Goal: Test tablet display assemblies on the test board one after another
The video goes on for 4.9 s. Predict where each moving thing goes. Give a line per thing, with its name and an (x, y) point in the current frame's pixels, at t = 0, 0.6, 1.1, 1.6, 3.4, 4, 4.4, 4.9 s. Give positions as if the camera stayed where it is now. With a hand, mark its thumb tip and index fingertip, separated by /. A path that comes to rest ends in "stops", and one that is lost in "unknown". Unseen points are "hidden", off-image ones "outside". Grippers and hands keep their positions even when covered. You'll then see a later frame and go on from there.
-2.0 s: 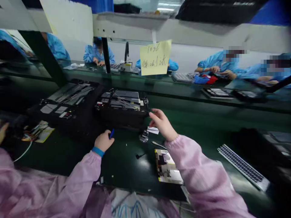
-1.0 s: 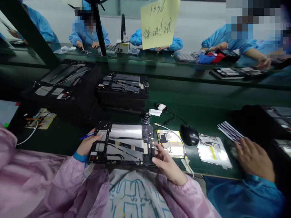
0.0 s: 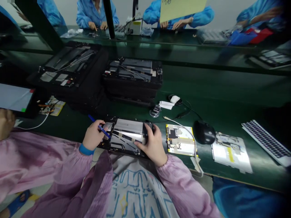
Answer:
tablet display assembly: (125, 137) (132, 141) (133, 141) (133, 141) (138, 143) (131, 136) (135, 142) (135, 142)
blue pen: (99, 126) (104, 128) (103, 129) (105, 130) (102, 132) (115, 118) (175, 130) (168, 127)
left hand: (107, 127)/(105, 124) (113, 130)/(108, 129) (112, 127)/(104, 127) (115, 128)/(106, 129) (115, 125)/(107, 127) (126, 121)/(118, 119) (179, 132)/(178, 130) (167, 128)/(169, 128)
right hand: (137, 141)/(146, 125) (149, 141)/(149, 140) (145, 140)/(144, 140) (144, 142)/(145, 139) (172, 144)/(164, 136) (181, 131)/(177, 131) (183, 133)/(181, 129) (168, 142)/(172, 133)

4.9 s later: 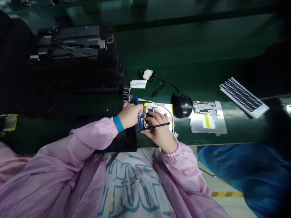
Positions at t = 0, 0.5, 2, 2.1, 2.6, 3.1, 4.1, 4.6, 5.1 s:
blue pen: (139, 113) (139, 114) (138, 114) (138, 114) (140, 114) (140, 115) (143, 120) stops
left hand: (138, 114)/(140, 115) (139, 115)/(139, 116) (139, 116)/(139, 117) (138, 116)/(140, 117) (140, 116)/(140, 117) (140, 115)/(140, 116) (141, 122)/(143, 123) (142, 121)/(145, 121) (142, 121)/(145, 121)

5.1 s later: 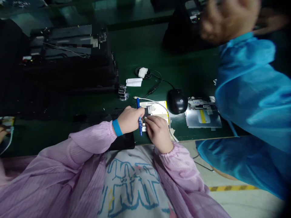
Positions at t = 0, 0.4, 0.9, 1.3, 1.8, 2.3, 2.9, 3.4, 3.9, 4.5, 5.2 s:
tablet display assembly: (109, 132) (109, 132) (109, 132) (109, 132) (109, 132) (109, 132) (98, 135) hidden hidden (93, 138) (89, 143)
blue pen: (140, 117) (140, 117) (140, 117) (140, 117) (140, 118) (138, 116) (68, 124) hidden hidden (62, 128) (62, 130)
left hand: (139, 118)/(141, 119) (139, 119)/(141, 119) (139, 119)/(141, 119) (139, 119)/(141, 118) (139, 119)/(141, 119) (143, 118)/(141, 118) (80, 122)/(78, 120) unknown
right hand: (147, 124)/(144, 119) (146, 125)/(144, 120) (145, 125)/(144, 119) (144, 126)/(144, 119) (143, 126)/(142, 119) (141, 125)/(143, 119) (146, 121)/(147, 116) (140, 111)/(146, 102) (141, 110)/(145, 102) (105, 145)/(108, 129) (98, 157)/(87, 148)

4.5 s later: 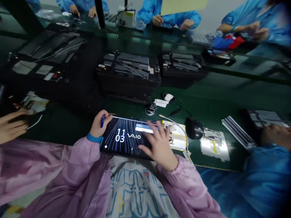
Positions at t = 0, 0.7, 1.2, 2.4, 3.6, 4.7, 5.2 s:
clear protective film: hidden hidden hidden (168, 155) (138, 156) (174, 130) (175, 125)
right hand: (138, 148)/(141, 134) (124, 159)/(117, 146) (123, 160)/(120, 144) (179, 131)/(181, 133) outside/(107, 183) (211, 105)/(205, 109) (202, 101)/(196, 104)

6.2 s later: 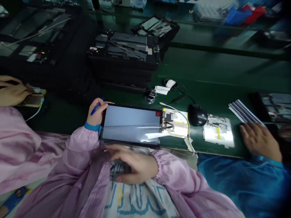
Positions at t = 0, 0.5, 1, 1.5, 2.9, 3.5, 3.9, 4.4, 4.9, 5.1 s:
white USB cable: (185, 117) (185, 117) (185, 117) (185, 117) (180, 116) (206, 126) (212, 123) (211, 121) (198, 122) (195, 122)
clear protective film: (132, 136) (131, 126) hidden hidden hidden hidden hidden hidden hidden hidden
left hand: (108, 104)/(102, 106) (105, 101)/(102, 105) (106, 101)/(102, 105) (106, 101)/(102, 105) (106, 102)/(100, 101) (108, 100)/(102, 98) (110, 99)/(103, 97) (111, 99)/(103, 98) (109, 100)/(104, 102) (108, 102)/(103, 103)
right hand: (118, 184)/(110, 162) (133, 136)/(128, 132) (157, 137)/(158, 120) (157, 140)/(161, 117) (162, 101)/(163, 101) (167, 126)/(166, 126) (168, 126)/(166, 126) (168, 127)/(163, 125) (164, 128)/(161, 128) (163, 129)/(160, 129)

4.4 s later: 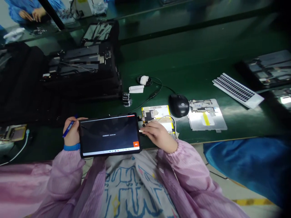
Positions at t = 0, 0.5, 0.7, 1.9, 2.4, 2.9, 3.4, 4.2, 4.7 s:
tablet display assembly: (110, 136) (109, 139) (107, 139) (106, 142) (107, 141) (107, 139) (109, 140) (107, 138) (107, 136)
blue pen: (70, 127) (71, 132) (72, 132) (69, 132) (66, 131) (66, 131) (67, 131) (67, 131) (64, 130)
white USB cable: (173, 120) (164, 123) (162, 124) (160, 128) (159, 129) (159, 129) (158, 128) (160, 126) (167, 124)
left hand: (81, 121)/(75, 121) (78, 123)/(77, 124) (77, 124)/(77, 125) (75, 126)/(74, 127) (73, 125)/(72, 126) (73, 124)/(73, 125) (75, 123)/(73, 125) (76, 122)/(73, 124) (63, 129)/(59, 128)
right hand: (143, 132)/(139, 131) (140, 134)/(137, 135) (139, 135)/(137, 136) (137, 138)/(136, 138) (136, 139)/(135, 139) (136, 138)/(136, 139) (138, 140)/(137, 140) (141, 129)/(139, 128) (138, 130)/(144, 135)

